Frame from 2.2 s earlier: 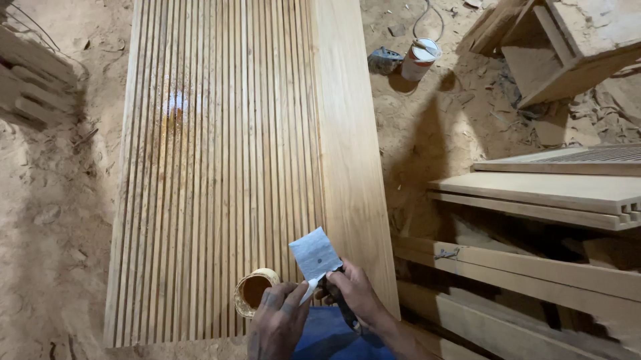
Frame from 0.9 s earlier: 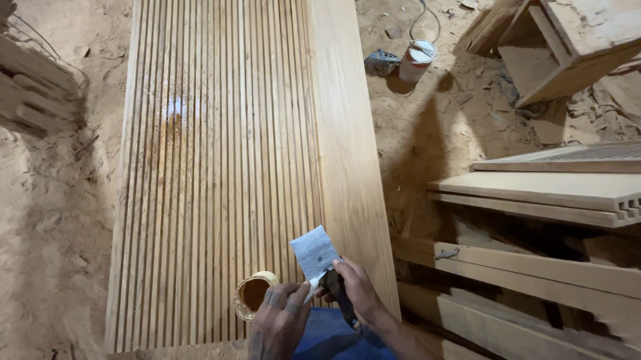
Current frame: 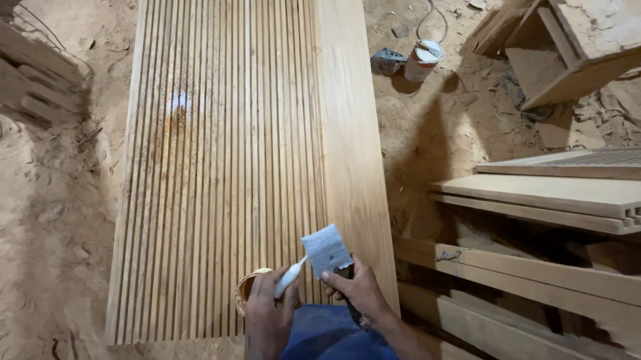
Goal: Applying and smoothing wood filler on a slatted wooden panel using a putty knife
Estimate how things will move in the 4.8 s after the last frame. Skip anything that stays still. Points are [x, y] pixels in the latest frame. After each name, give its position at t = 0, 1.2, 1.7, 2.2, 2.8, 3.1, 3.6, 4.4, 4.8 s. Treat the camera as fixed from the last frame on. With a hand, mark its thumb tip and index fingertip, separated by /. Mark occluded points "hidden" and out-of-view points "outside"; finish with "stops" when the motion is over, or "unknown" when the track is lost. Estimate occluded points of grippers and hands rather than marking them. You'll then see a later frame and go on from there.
putty knife with grey-wrapped blade: [333, 262] [331, 272] [367, 270] [390, 270] [390, 269] [387, 264] [395, 272] [397, 262] [395, 262]
small white glue bottle: [288, 277] [247, 258] [302, 268] [332, 239] [362, 245] stops
left hand: [297, 283]/[285, 267] [266, 250]/[262, 259] [305, 268]/[303, 260] [333, 248]/[331, 240] [376, 256]/[377, 255] [379, 270]/[375, 263] [376, 241]/[376, 259] [394, 272]/[389, 263] [390, 273]/[390, 267]
right hand: [323, 273]/[330, 263] [323, 282]/[326, 270] [362, 275]/[363, 272] [392, 275]/[389, 270] [391, 273]/[388, 262] [386, 271]/[384, 271] [389, 279]/[392, 273] [405, 263]/[398, 269] [417, 258]/[392, 264]

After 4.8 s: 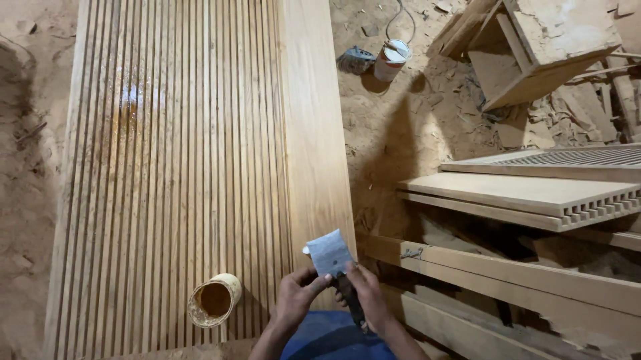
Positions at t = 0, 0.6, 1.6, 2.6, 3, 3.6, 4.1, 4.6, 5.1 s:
putty knife with grey-wrapped blade: [335, 266] [333, 264] [332, 257] [332, 237] [342, 244] [336, 261] [353, 245] [346, 239] [339, 236]
small white glue bottle: [306, 250] [306, 250] [306, 250] [306, 250] [306, 250] [306, 250] [306, 250] [283, 228] [342, 231]
left hand: [329, 277]/[331, 271] [324, 268]/[327, 270] [321, 263]/[325, 266] [322, 241]/[322, 245] [333, 249]/[333, 249] [332, 233]/[332, 231] [295, 238]/[289, 229] [287, 234]/[284, 229] [322, 252]/[316, 234]
right hand: [355, 261]/[332, 267] [347, 265]/[333, 264] [358, 261]/[342, 249] [345, 257]/[345, 247] [345, 248]/[342, 271] [336, 265]/[347, 292] [356, 253]/[355, 274] [350, 245]/[348, 271] [343, 242]/[347, 265]

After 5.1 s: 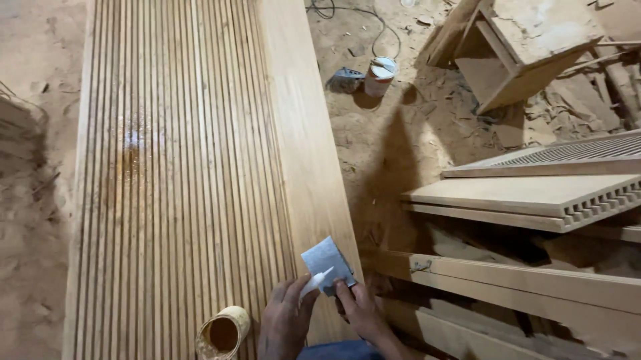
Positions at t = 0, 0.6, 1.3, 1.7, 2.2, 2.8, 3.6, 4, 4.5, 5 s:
left hand: [315, 294]/[307, 275] [314, 300]/[308, 283] [315, 300]/[309, 285] [314, 300]/[310, 288] [319, 298]/[311, 281] [321, 295]/[314, 279] [319, 295]/[313, 277] [318, 298]/[311, 279] [316, 301]/[315, 284] [320, 300]/[312, 280]

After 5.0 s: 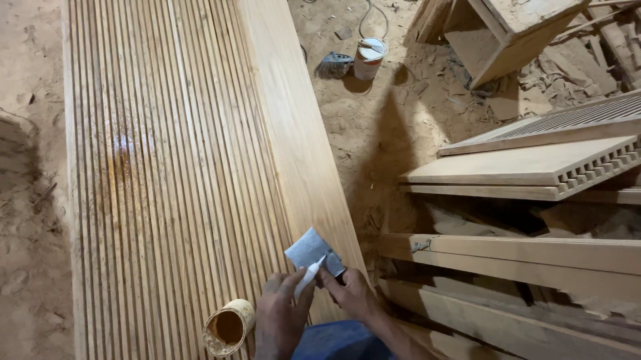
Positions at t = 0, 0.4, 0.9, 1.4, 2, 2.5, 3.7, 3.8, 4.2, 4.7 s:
putty knife with grey-wrapped blade: [322, 261] [325, 261] [326, 261] [330, 256] [331, 257] [338, 255] [333, 255] [331, 256] [328, 253] [332, 247]
left hand: [312, 285]/[302, 266] [306, 291]/[298, 274] [307, 288]/[304, 274] [305, 292]/[297, 273] [306, 291]/[305, 276] [308, 291]/[299, 272] [303, 287]/[292, 272] [296, 284]/[289, 272] [304, 285]/[301, 275] [304, 287]/[292, 269]
right hand: [319, 270]/[332, 294] [321, 267]/[341, 296] [321, 270]/[343, 299] [323, 266]/[344, 292] [320, 270]/[348, 292] [328, 264]/[328, 280] [331, 262]/[342, 284] [336, 260]/[337, 282] [338, 264]/[337, 279] [332, 268]/[349, 242]

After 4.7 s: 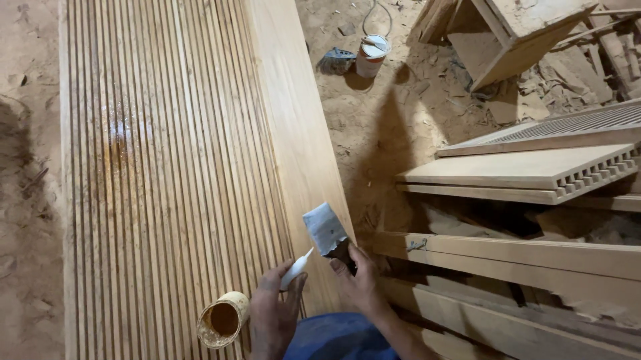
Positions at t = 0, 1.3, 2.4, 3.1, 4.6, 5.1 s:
putty knife with grey-wrapped blade: [330, 240] [327, 254] [326, 250] [325, 249] [324, 261] [326, 254]
small white glue bottle: [294, 270] [271, 248] [313, 300] [319, 304] [255, 246] [298, 273]
left hand: [302, 278]/[291, 260] [291, 242]/[286, 240] [314, 282]/[308, 285] [313, 282]/[312, 284] [283, 244]/[264, 254] [303, 283]/[295, 264]
right hand: [330, 261]/[348, 236] [321, 270]/[327, 257] [326, 269]/[335, 274] [321, 263]/[338, 279] [321, 277]/[324, 270] [322, 270]/[330, 272]

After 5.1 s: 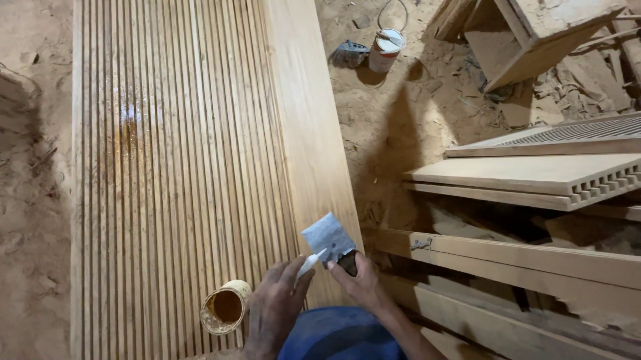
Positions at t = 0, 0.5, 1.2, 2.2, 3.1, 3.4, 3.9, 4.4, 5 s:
small white glue bottle: [307, 265] [313, 264] [310, 265] [310, 264] [313, 269] [322, 269] stops
left hand: [312, 275]/[304, 256] [311, 277]/[307, 258] [311, 275]/[306, 260] [314, 273]/[306, 255] [314, 276]/[309, 259] [323, 280]/[317, 261] [323, 281]/[321, 265] stops

